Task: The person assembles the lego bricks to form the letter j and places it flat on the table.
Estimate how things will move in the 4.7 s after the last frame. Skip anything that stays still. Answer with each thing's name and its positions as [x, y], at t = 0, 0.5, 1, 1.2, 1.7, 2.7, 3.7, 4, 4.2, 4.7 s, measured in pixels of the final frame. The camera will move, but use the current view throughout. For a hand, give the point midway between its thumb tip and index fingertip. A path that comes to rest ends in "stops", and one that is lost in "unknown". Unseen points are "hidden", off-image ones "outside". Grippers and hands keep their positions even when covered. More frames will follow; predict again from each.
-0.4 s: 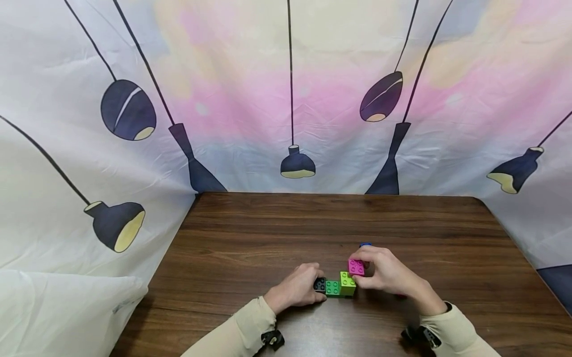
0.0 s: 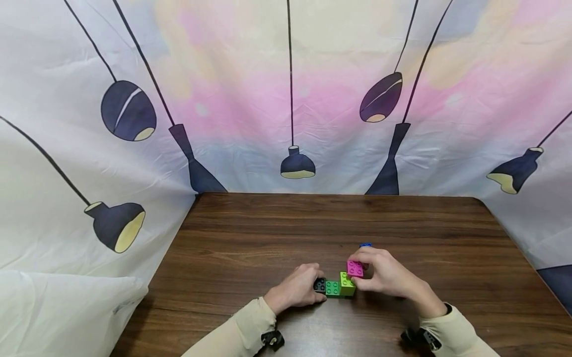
right hand: [344, 273] [341, 278] [339, 280] stops

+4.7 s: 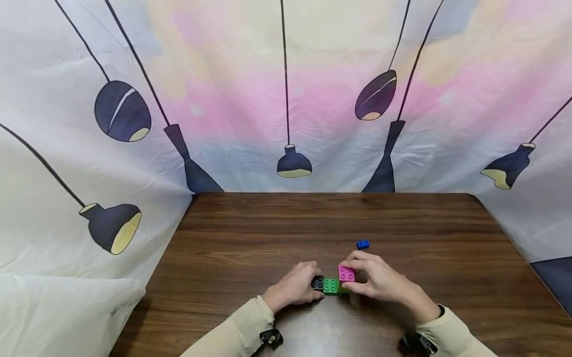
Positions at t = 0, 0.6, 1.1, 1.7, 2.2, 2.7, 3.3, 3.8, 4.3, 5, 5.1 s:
right hand: [334, 279] [334, 280] [334, 279] [346, 270] [356, 266] [366, 264] [379, 269] [387, 269] [390, 278] [394, 288] [394, 288]

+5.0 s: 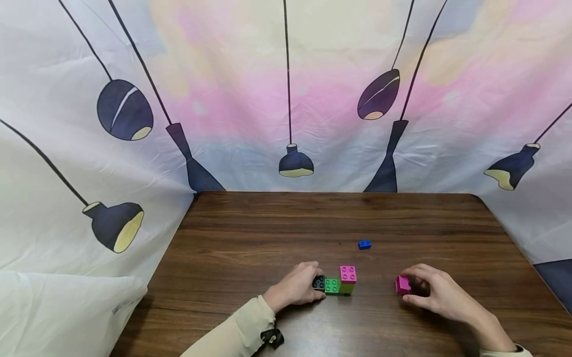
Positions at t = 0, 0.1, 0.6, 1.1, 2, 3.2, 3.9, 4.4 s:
pink square lego brick: [403, 286] [403, 286] [403, 285] [401, 286] [399, 281] [384, 269] [372, 265] [362, 265]
right hand: [395, 288] [395, 288] [395, 288] [393, 288] [389, 286] [373, 273] [359, 269] [350, 272]

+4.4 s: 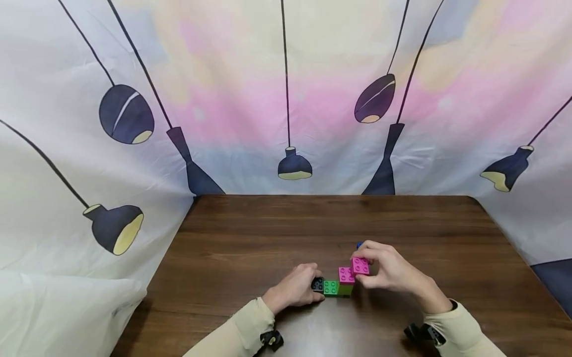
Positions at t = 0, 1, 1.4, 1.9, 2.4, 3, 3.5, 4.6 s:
pink square lego brick: [360, 266] [351, 269] [349, 269] stops
right hand: [348, 273] [340, 276] [338, 275] stops

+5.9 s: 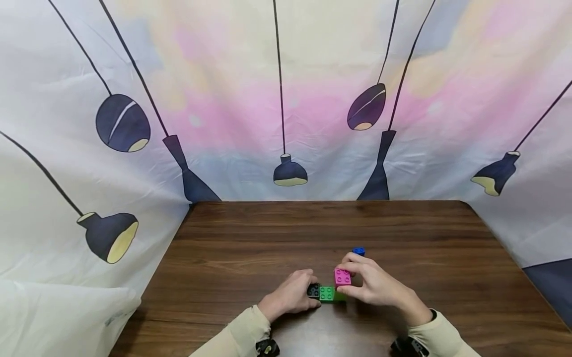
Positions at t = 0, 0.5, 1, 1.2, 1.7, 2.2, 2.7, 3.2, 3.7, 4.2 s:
pink square lego brick: hidden hidden hidden hidden [339, 267] [339, 263] [338, 258] [337, 255] [337, 258] [336, 262]
pink square lego brick: [342, 278] [343, 276] [341, 268] [341, 265] [339, 257] [339, 253] [338, 249] [337, 246] [337, 251] [336, 254]
left hand: [314, 299] [313, 300] [315, 294] [316, 289] [313, 288] [313, 286] [313, 283] [312, 281] [312, 286] [311, 292]
right hand: [330, 285] [328, 279] [331, 274] [331, 271] [330, 261] [331, 258] [330, 252] [329, 249] [329, 253] [327, 257]

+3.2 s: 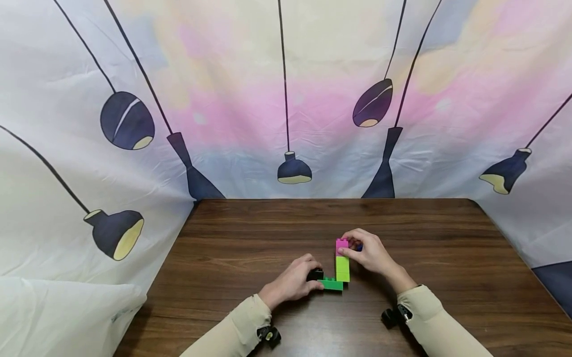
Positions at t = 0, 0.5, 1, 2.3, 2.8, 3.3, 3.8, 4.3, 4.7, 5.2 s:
pink square lego brick: [341, 253] [341, 257] [341, 260] [341, 265] stops
pink square lego brick: [341, 244] [341, 249] [341, 253] [340, 258] stops
black, green and lime lego assembly: [333, 283] [333, 288] [334, 291] stops
left hand: [317, 279] [316, 284] [316, 290] [317, 294] stops
right hand: [334, 247] [334, 251] [332, 255] [331, 260] [331, 261] [330, 260] [338, 255] [346, 250] [352, 249] [356, 249]

